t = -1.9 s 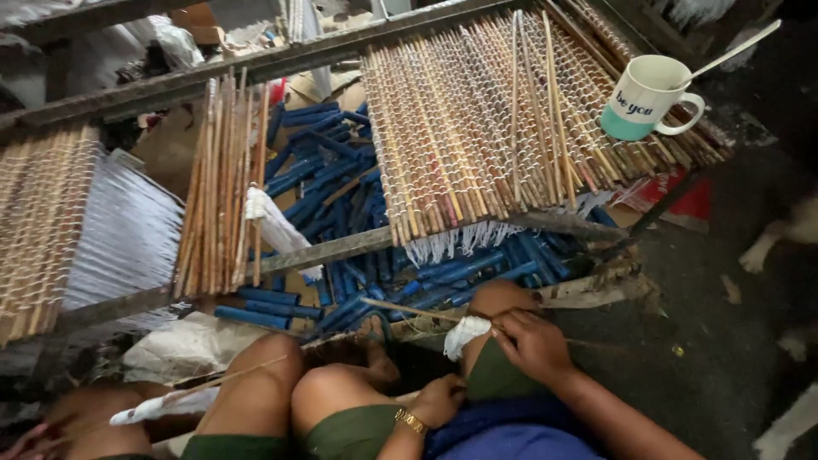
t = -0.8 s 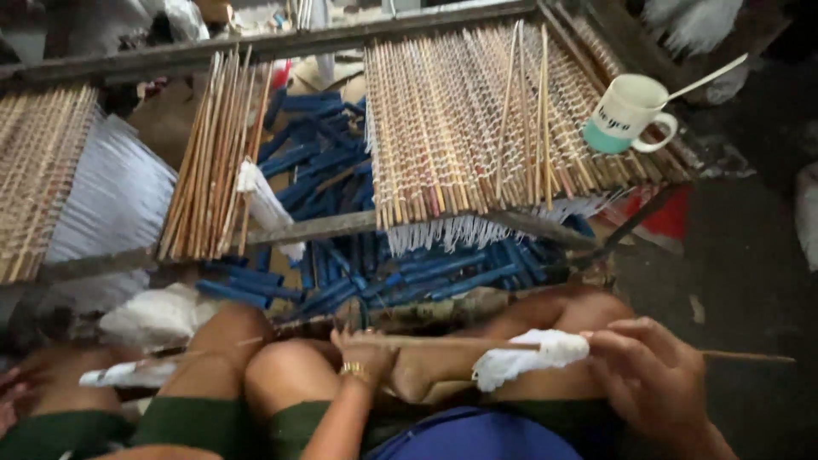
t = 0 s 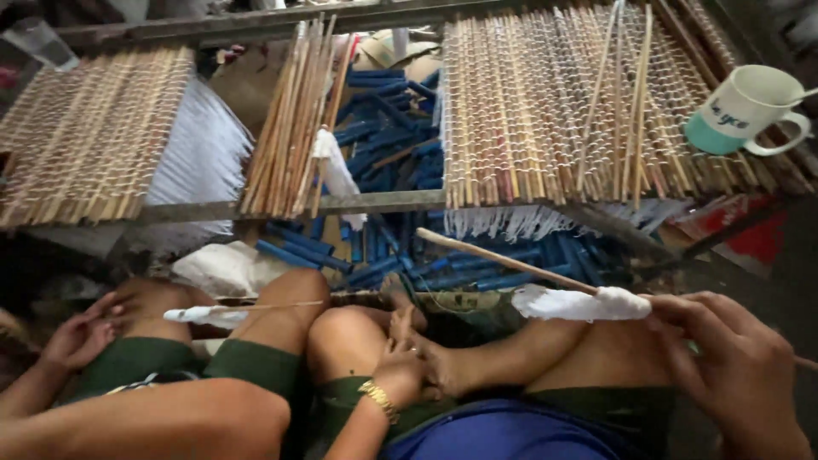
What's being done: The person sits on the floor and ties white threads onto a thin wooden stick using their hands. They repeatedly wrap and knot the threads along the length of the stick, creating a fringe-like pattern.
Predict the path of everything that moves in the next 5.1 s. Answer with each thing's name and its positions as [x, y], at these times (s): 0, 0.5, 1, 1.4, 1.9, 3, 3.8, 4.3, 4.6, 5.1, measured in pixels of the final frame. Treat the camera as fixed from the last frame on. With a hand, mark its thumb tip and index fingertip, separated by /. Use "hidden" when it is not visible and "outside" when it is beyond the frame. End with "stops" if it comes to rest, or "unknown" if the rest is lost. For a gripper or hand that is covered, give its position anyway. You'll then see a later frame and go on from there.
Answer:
thin wooden stick: [611, 295] [619, 290] [577, 329] [565, 289] [550, 277] [553, 272] [547, 269] stops
bundle of white threads: [582, 304] [594, 323] [548, 348] [564, 322] [558, 312] stops
left hand: [439, 395]/[435, 385] [433, 389]/[428, 383] [444, 287]/[476, 294] [404, 256]/[418, 237] [541, 300]/[545, 286] [504, 274]/[514, 273] [520, 280]/[529, 278] [550, 301]/[537, 296] [531, 288]/[543, 291] [535, 295]/[537, 285]
right hand: [661, 323]/[650, 307] [689, 328]/[672, 310] [574, 352]/[572, 317] [597, 297]/[586, 281] [605, 294]/[577, 277] [575, 288]/[587, 281] [576, 286]/[583, 278] [587, 278]/[581, 276] [572, 285]/[582, 280] [578, 287]/[571, 271]

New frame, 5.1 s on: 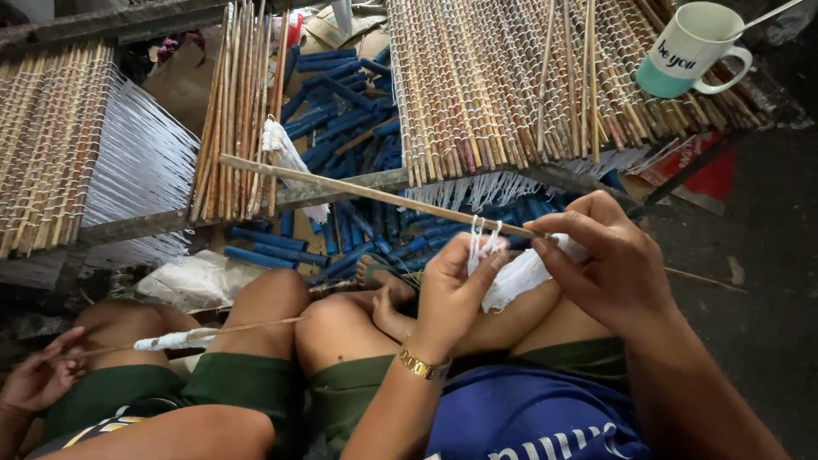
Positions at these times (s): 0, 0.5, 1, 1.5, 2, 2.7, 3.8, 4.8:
thin wooden stick: [506, 229] [516, 235] [510, 237] [536, 228] [528, 232] [550, 249] [568, 249] [547, 252]
bundle of white threads: [524, 272] [522, 276] [519, 272] [544, 273] [529, 275] [536, 279] [547, 285] [540, 284]
left hand: [500, 257]/[502, 247] [419, 229]/[429, 233] [404, 229]/[404, 237] [297, 234]/[309, 247] [490, 244]/[485, 238] [380, 218]/[397, 214] [346, 211]/[355, 215] [430, 238]/[431, 245]
right hand: [541, 242]/[532, 227] [546, 248]/[534, 235] [544, 250]/[534, 235] [592, 249]/[576, 232] [559, 247]/[550, 232] [602, 266]/[589, 250] [628, 270]/[614, 249] [600, 271]/[587, 252]

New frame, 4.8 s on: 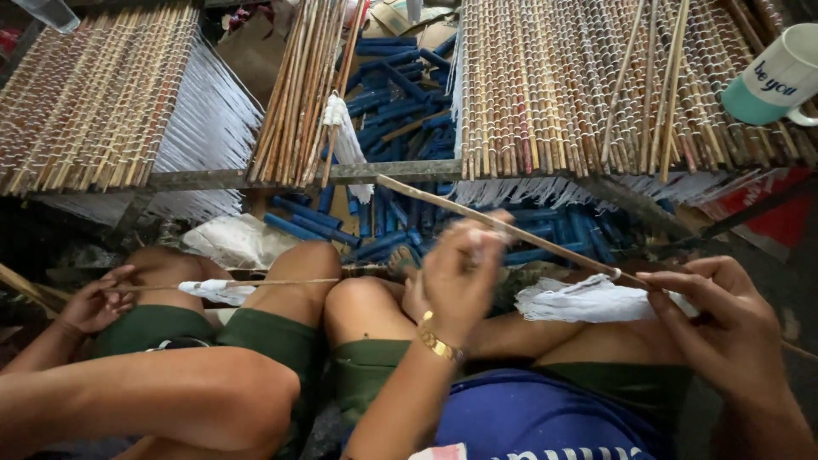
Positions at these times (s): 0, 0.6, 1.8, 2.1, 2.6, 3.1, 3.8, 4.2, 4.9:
thin wooden stick: [603, 268] [605, 251] [595, 253] [597, 255] [597, 259] [597, 269] [664, 262] [620, 264] [685, 275]
bundle of white threads: [591, 300] [598, 300] [587, 301] [589, 297] [592, 299] [583, 301] [618, 305] [599, 301] [620, 310]
left hand: [491, 234]/[489, 241] [513, 251]/[535, 256] [531, 243]/[545, 252] [532, 250]/[535, 235] [510, 246]/[513, 248] [455, 224]/[455, 235] [447, 221]/[462, 235] [572, 260]/[568, 256] [455, 217]/[465, 208]
right hand: [660, 297]/[649, 275] [651, 284]/[644, 257] [615, 271]/[630, 274] [626, 271]/[633, 269] [634, 272]/[633, 271] [629, 279]/[631, 280] [704, 276]/[701, 279] [648, 279]/[648, 274] [702, 297]/[708, 288]

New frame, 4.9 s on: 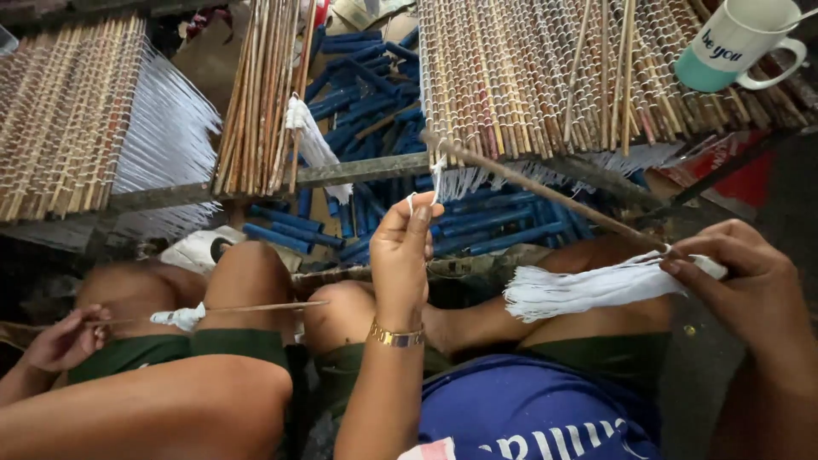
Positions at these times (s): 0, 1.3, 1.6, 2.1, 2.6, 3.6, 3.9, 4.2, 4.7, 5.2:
thin wooden stick: [652, 243] [551, 187] [572, 176] [589, 178] [658, 176] [553, 207] [603, 197] [639, 213] [607, 198] [618, 206]
bundle of white threads: [594, 284] [549, 269] [545, 272] [546, 273] [566, 266] [544, 278] [557, 275] [565, 268] [544, 288] [556, 285]
left hand: [422, 207]/[431, 197] [528, 255]/[531, 251] [531, 253]/[536, 247] [527, 253]/[526, 248] [521, 254]/[518, 258] [538, 263]/[523, 270] [528, 256]/[525, 259] [535, 266]/[528, 269] [537, 258]/[532, 258] [546, 269]/[532, 261]
right hand: [670, 263]/[675, 254] [526, 267]/[533, 250] [542, 258]/[547, 254] [560, 252]/[561, 245] [591, 234]/[595, 234] [553, 255]/[555, 256] [577, 248]/[575, 236] [599, 237]/[594, 236] [539, 265]/[548, 254] [550, 255]/[549, 257]

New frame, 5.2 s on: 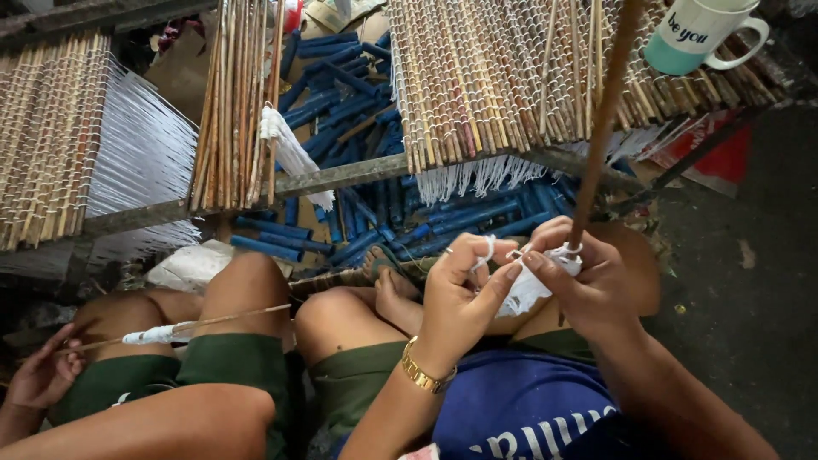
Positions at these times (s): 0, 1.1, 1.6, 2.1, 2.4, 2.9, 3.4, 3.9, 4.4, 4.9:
thin wooden stick: [587, 198] [570, 197] [567, 197] [585, 256] [630, 279] [628, 275] [623, 271] [620, 281] stops
bundle of white threads: [532, 281] [522, 281] [517, 281] [544, 289] [573, 297] [574, 299] [569, 301] [572, 302] [566, 308] [559, 313]
left hand: [520, 266]/[506, 259] [512, 259]/[500, 271] [507, 256]/[499, 267] [393, 220]/[396, 237] [380, 220]/[387, 228] [393, 233]/[400, 234] [455, 255]/[447, 260] [386, 232]/[397, 234] [420, 233]/[411, 233] [448, 240]/[425, 197]
right hand: [524, 251]/[524, 254] [525, 254]/[520, 257] [516, 253]/[516, 253] [603, 268]/[596, 257] [658, 286]/[655, 273] [655, 284]/[657, 271] [642, 278]/[637, 273] [647, 287]/[648, 278] unknown

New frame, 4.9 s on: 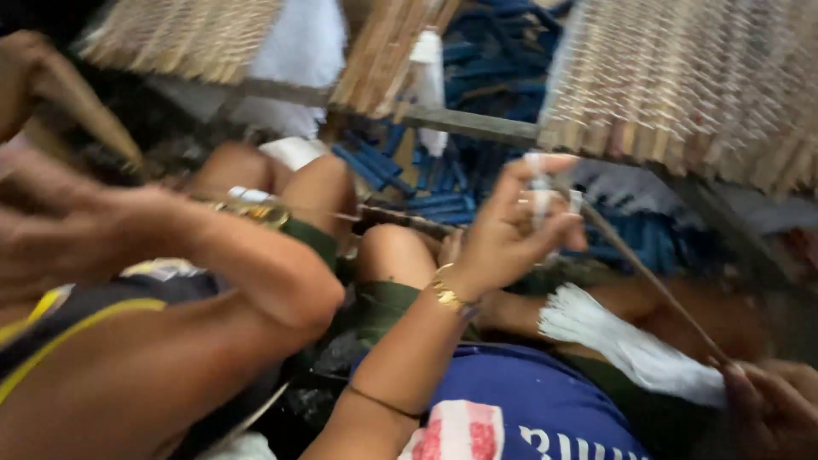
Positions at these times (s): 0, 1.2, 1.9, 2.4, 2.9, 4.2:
thin wooden stick: [709, 345] [684, 363] [797, 363] [746, 361] [745, 361] [753, 349]
bundle of white threads: [626, 348] [632, 367] [677, 361] stops
left hand: [572, 218]/[568, 167] [577, 230]/[609, 226] [524, 171]/[538, 169] [541, 186]/[542, 187] [539, 187]/[540, 187] [545, 195]/[523, 148]
right hand: [731, 372]/[718, 360] [720, 391]/[684, 389] [814, 395]/[789, 383] [771, 382]/[768, 379] [769, 384]/[773, 381] [778, 371]/[776, 372]

